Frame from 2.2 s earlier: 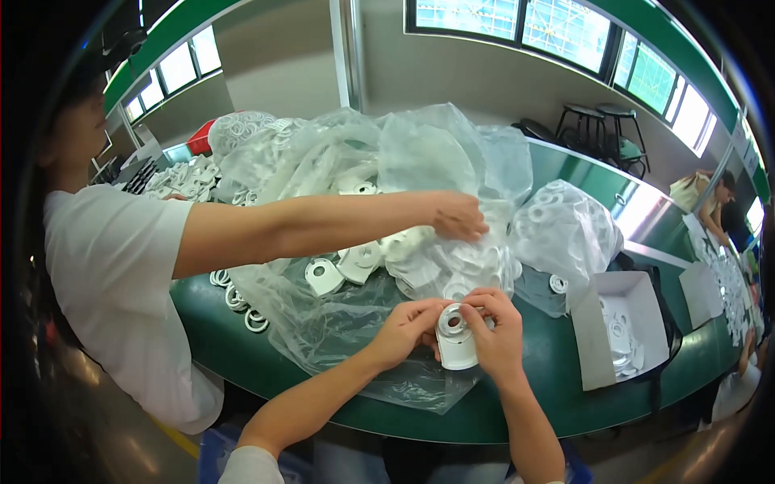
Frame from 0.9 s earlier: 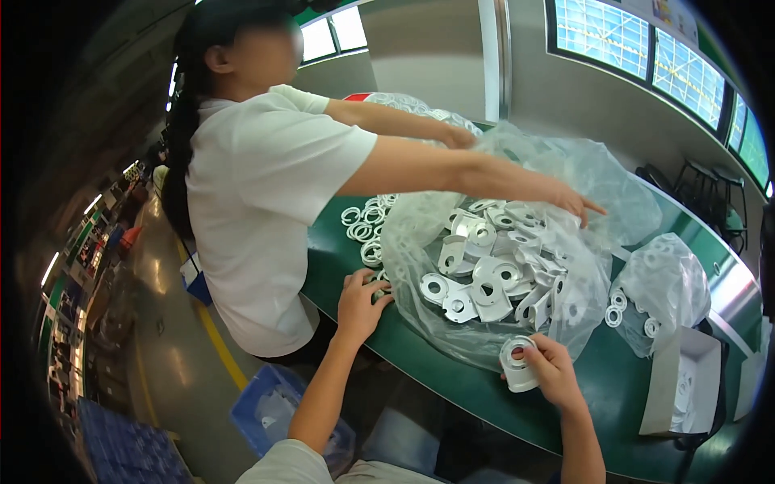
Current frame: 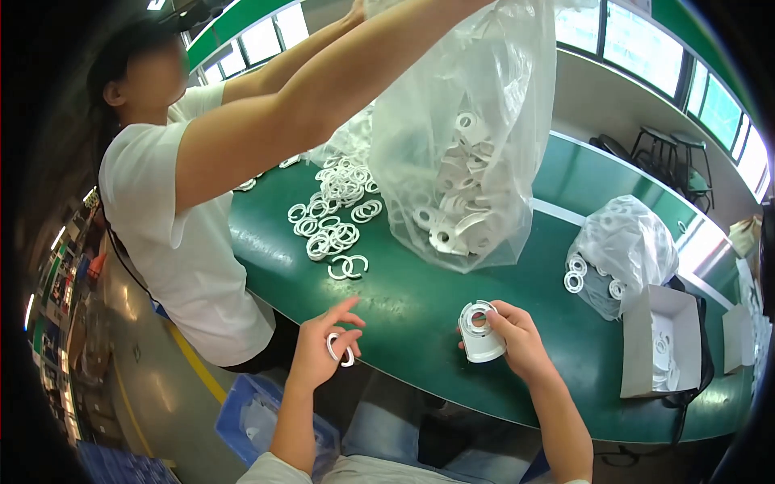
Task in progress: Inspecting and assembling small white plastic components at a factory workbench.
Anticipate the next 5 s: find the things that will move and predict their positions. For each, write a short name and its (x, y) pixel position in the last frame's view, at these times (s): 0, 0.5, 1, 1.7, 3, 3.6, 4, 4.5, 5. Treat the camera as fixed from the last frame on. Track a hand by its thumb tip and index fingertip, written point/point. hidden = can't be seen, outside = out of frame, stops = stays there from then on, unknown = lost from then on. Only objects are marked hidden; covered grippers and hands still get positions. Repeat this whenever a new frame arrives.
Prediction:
white plastic housing with round insert: (481, 332) (491, 319) (517, 311) (506, 310) (507, 307) (509, 311) (504, 312) (508, 306) (509, 315)
white C-shaped clip ring: (339, 348) (448, 307) hidden hidden (509, 293) stops
left hand: (355, 330)/(361, 307) (448, 298)/(451, 297) (483, 301)/(477, 299) (493, 289)/(494, 290) (500, 303)/(503, 279) (497, 300)/(505, 283) (494, 295)/(498, 287) (493, 287)/(496, 284) (500, 292)/(503, 287)
right hand: (488, 311)/(471, 316) (501, 298)/(487, 297) (524, 300)/(513, 294) (527, 289)/(507, 291) (509, 310)/(512, 280) (507, 317)/(512, 276) (502, 319)/(505, 286) (507, 310)/(505, 290) (518, 295)/(503, 302)

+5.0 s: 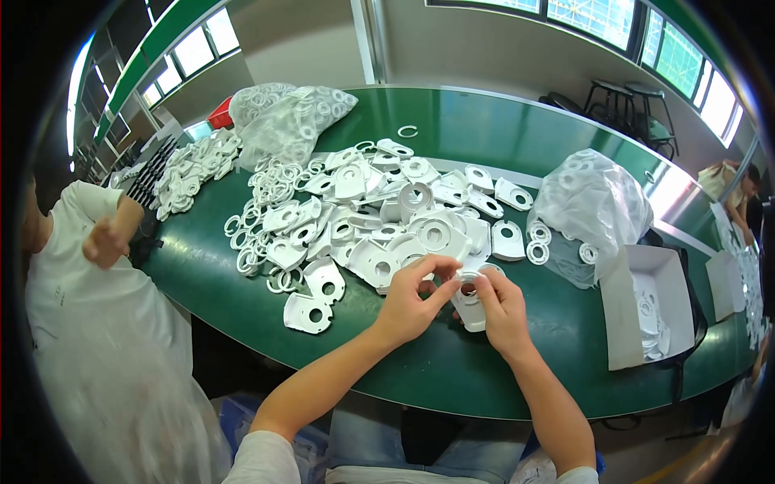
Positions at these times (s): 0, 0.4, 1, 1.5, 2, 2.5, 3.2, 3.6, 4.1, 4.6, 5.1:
white plastic housing with round insert: (470, 302) (459, 315) (612, 295) hidden hidden hidden hidden hidden hidden hidden hidden
white C-shaped clip ring: (467, 281) (530, 281) (616, 279) hidden hidden hidden hidden hidden hidden hidden hidden
white plastic housing plate: (308, 315) (308, 315) (308, 315) (364, 286) (381, 262) (371, 235) (482, 291) (484, 289) (488, 293) (481, 299) (475, 299)
white plastic housing plate: (325, 281) (325, 281) (325, 281) (359, 255) (352, 245) (350, 252) (346, 261) stops
white round insert ring: (538, 252) (538, 252) (538, 252) (538, 252) (541, 257) (546, 244) (487, 275) (505, 270) (492, 276) (480, 284) (472, 284)
white C-shaped clip ring: hidden hidden hidden hidden hidden hidden (292, 279) (292, 279) (292, 279) (288, 276) (367, 258)
white C-shaped clip ring: hidden hidden hidden hidden hidden hidden (279, 283) (279, 283) (279, 283) (279, 283) (387, 264)
left hand: (455, 279)/(459, 272) (462, 290)/(461, 279) (360, 297)/(359, 279) (392, 298)/(380, 250) (394, 282)/(391, 241) (361, 215)/(364, 215) (469, 261)/(475, 266) (473, 262)/(477, 263) (488, 277)/(484, 266) (317, 298)/(316, 285) (356, 246)/(361, 243)
right hand: (477, 279)/(462, 288) (467, 282)/(454, 297) (623, 281)/(624, 274) (658, 277)/(660, 269) (538, 265)/(545, 254) (561, 241)/(549, 248) (500, 276)/(498, 262) (514, 264)/(507, 269) (505, 269)/(511, 242) (494, 275)/(473, 281) (485, 277)/(465, 280)

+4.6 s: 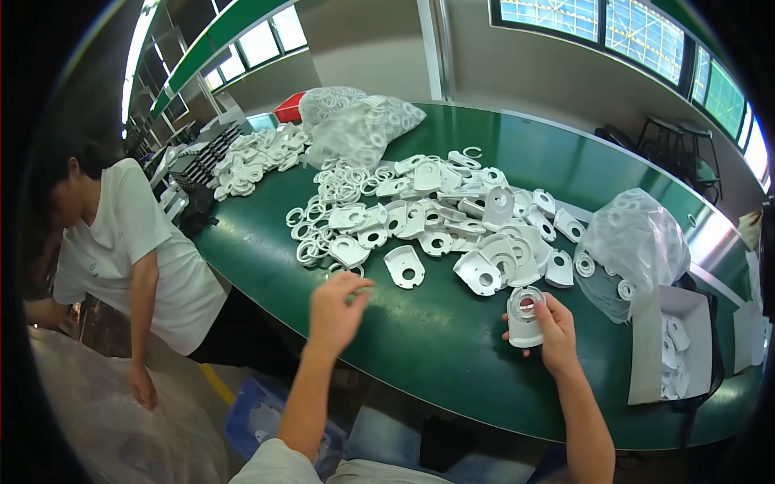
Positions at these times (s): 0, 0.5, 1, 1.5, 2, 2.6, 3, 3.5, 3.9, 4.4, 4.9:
white round insert ring: (527, 304) (518, 303) (529, 297) (529, 292) (525, 296) (532, 294) (529, 297) (529, 302) (529, 306) (513, 312) (521, 299)
white C-shaped clip ring: (349, 272) (429, 266) (508, 269) (531, 289) (525, 294) (533, 292) (530, 294) (532, 299) (530, 303) (514, 309) (522, 296)
white C-shaped clip ring: (335, 273) (446, 274) (511, 303) (492, 315) (492, 315) (492, 315) (492, 315) hidden hidden hidden hidden
left hand: (372, 296)/(373, 285) (419, 254)/(424, 252) (495, 262)/(497, 261) (512, 286)/(517, 279) (509, 286)/(513, 278) (517, 291)/(520, 280) (514, 294)/(516, 288) (524, 301)/(528, 293) (528, 309)/(534, 290) (518, 295)/(518, 293) (514, 319)/(529, 279)
right hand: (539, 298)/(520, 301) (531, 299)/(512, 300) (555, 289)/(522, 294) (557, 289)/(523, 288) (529, 306)/(519, 292) (531, 311)/(526, 291) (529, 313)/(523, 294) (538, 301)/(521, 308) (547, 299)/(527, 310) (537, 304)/(520, 308) (526, 319)/(529, 293)

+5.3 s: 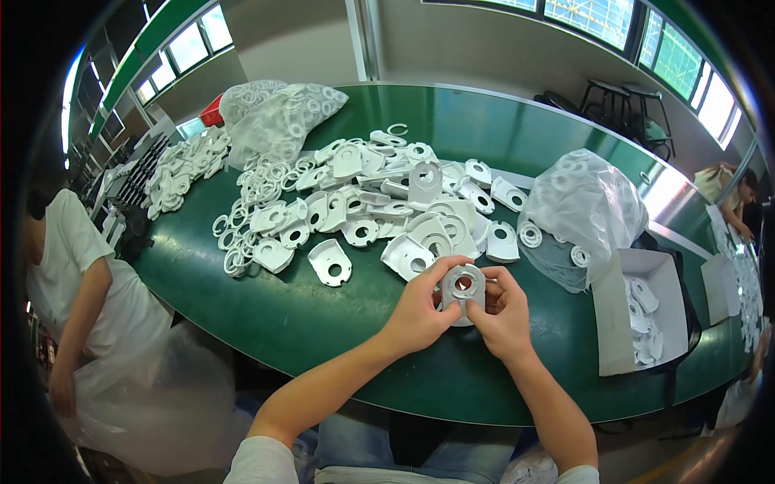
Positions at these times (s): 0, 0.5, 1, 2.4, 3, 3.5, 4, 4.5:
white C-shaped clip ring: hidden hidden hidden (447, 280) (452, 307) (443, 304) (445, 305) (472, 282)
white round insert ring: (530, 236) (530, 236) (530, 236) (534, 243) (527, 257) (486, 283) (481, 279) (485, 272)
left hand: (457, 306)/(471, 263) (458, 302)/(469, 263) (451, 281)/(461, 269) (436, 269)/(437, 264) (466, 309)/(469, 287) (456, 311)/(462, 285) (459, 312)/(463, 287) (466, 307)/(472, 281)
right hand: (467, 301)/(472, 277) (469, 303)/(475, 276) (473, 303)/(472, 278) (529, 253)/(539, 246) (539, 250)/(526, 258) (500, 279)/(499, 273) (488, 292)/(488, 286) (490, 287)/(489, 282)

